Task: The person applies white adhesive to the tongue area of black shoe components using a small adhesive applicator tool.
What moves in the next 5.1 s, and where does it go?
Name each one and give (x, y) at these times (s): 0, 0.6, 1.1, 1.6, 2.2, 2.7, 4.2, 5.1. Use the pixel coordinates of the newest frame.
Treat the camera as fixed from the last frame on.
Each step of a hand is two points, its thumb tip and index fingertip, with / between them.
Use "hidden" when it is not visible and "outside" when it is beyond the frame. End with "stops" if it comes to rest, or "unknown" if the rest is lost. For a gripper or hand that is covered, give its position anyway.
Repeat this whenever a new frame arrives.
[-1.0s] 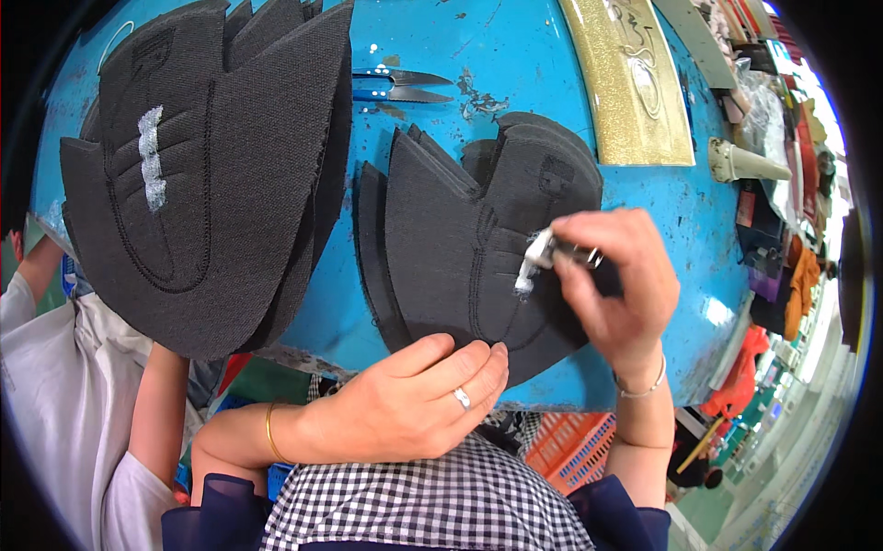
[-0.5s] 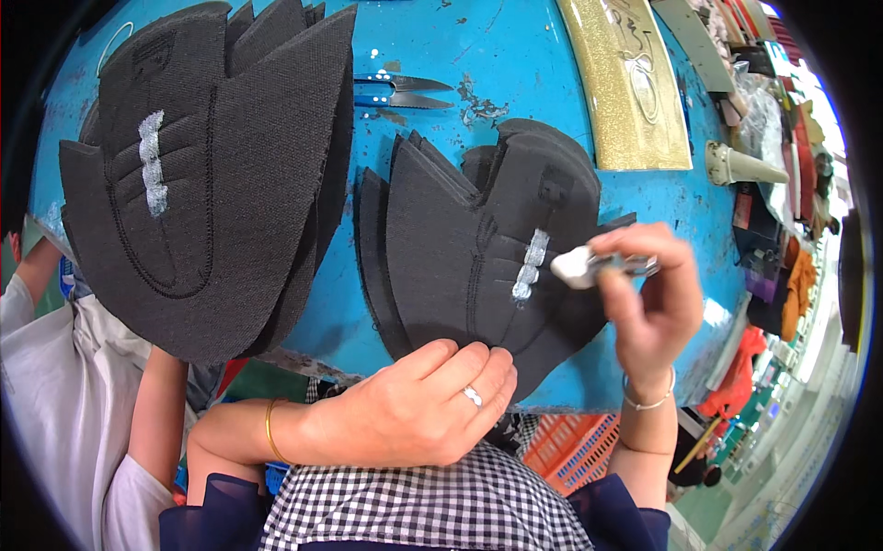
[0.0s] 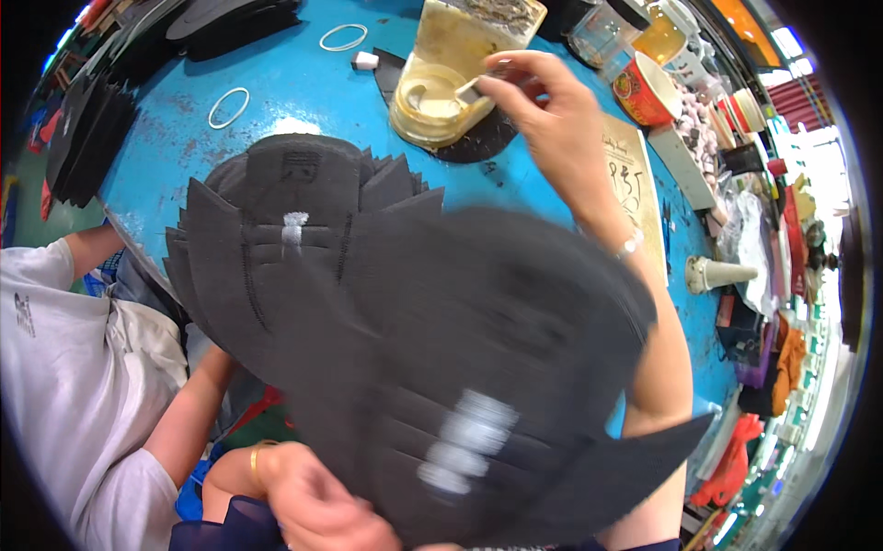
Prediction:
metal clip applicator with white sponge tip: (477, 83) (469, 95) (564, 366) (550, 339) (591, 360) (633, 361) (622, 350) (551, 337)
black shoe upper: (476, 393) (264, 260) (264, 260) (264, 260) (264, 260) (264, 260) hidden hidden
black shoe upper: hidden (493, 363) (493, 363) (493, 363) (488, 374) (484, 421) (284, 255) hidden
black shoe upper: hidden hidden hidden hidden hidden hidden (501, 410) (290, 252)
left hand: (427, 509)/(448, 529) (447, 458)/(465, 445) (473, 449)/(484, 433) (473, 453)/(478, 437) (457, 464)/(478, 449) (440, 516)/(444, 514) (467, 490)/(493, 489) (464, 451)/(476, 433)
right hand: (478, 89)/(484, 69) (476, 102)/(479, 87) (560, 370)/(568, 348) (541, 349)/(548, 328) (594, 364)/(603, 341) (647, 363)/(644, 343) (623, 352)/(630, 336) (543, 345)/(554, 327)

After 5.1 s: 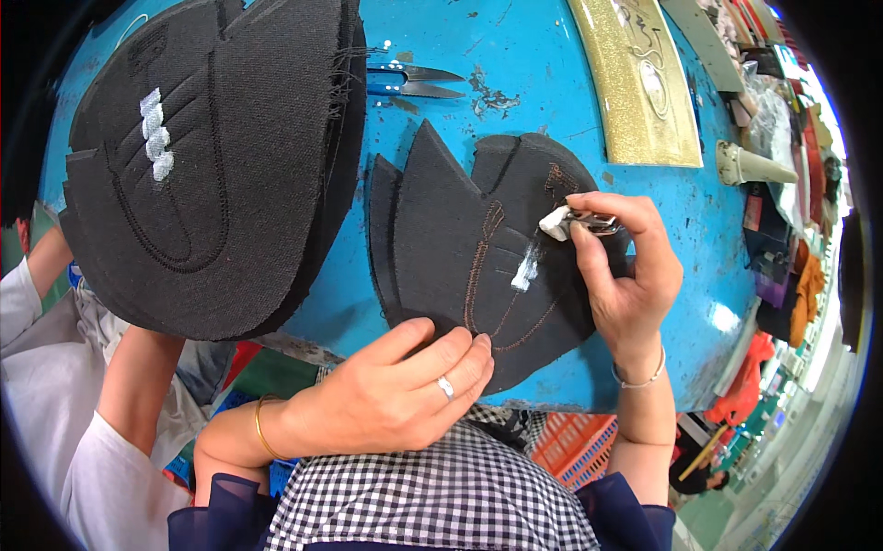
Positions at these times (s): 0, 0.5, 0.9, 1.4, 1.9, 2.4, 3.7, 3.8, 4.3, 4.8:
metal clip applicator with white sponge tip: (577, 223) (655, 243) (639, 254) (530, 279) (560, 283) (611, 247) (646, 171) (630, 101) outside outside
black shoe upper with brown stitching: (494, 259) (492, 274) (236, 183) (203, 163) (203, 163) hidden hidden hidden hidden hidden
black shoe upper: hidden hidden (491, 269) (491, 269) (491, 269) (231, 268) (189, 166) stops
black shoe upper: hidden hidden hidden hidden hidden (497, 313) (497, 313) (497, 313) (497, 313) (577, 443)
left hand: (467, 388)/(481, 362) (472, 398)/(502, 372) (285, 371)/(251, 351) (458, 393)/(477, 370) (469, 386)/(488, 359) (327, 467)/(317, 478) (457, 404)/(489, 406) (452, 399)/(487, 404) (452, 385)/(483, 381) (443, 513)/(485, 503)
right hand: (566, 235)/(582, 207) (662, 244)/(673, 216) (637, 251)/(649, 224) (527, 283)/(537, 252) (558, 286)/(568, 256) (622, 249)/(631, 221) (655, 171)/(656, 141) (633, 102)/(634, 75) outside outside

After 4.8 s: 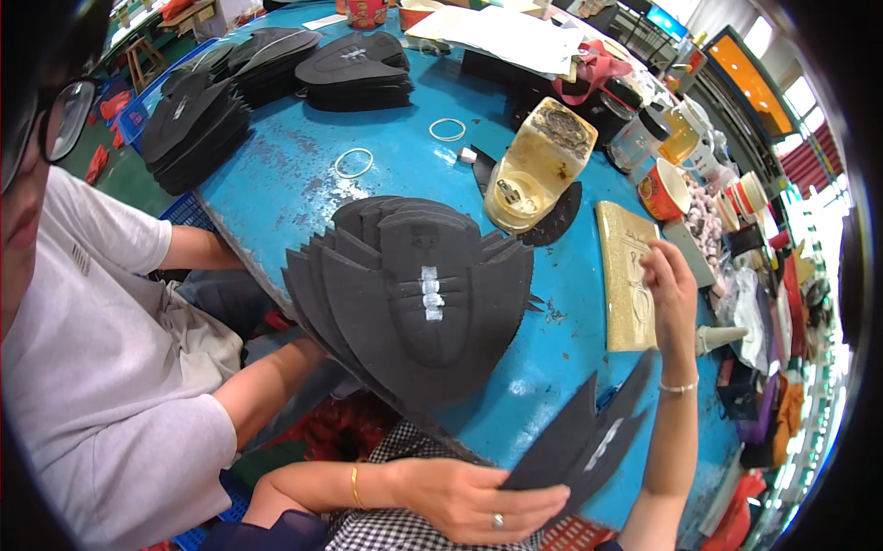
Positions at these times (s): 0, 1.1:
black shoe upper: (586, 444) (404, 274)
stack of black shoe uppers: (414, 303) (394, 287)
left hand: (510, 507)/(536, 500) (328, 299)/(289, 251)
right hand: (653, 252)/(642, 243) (446, 301)/(460, 278)

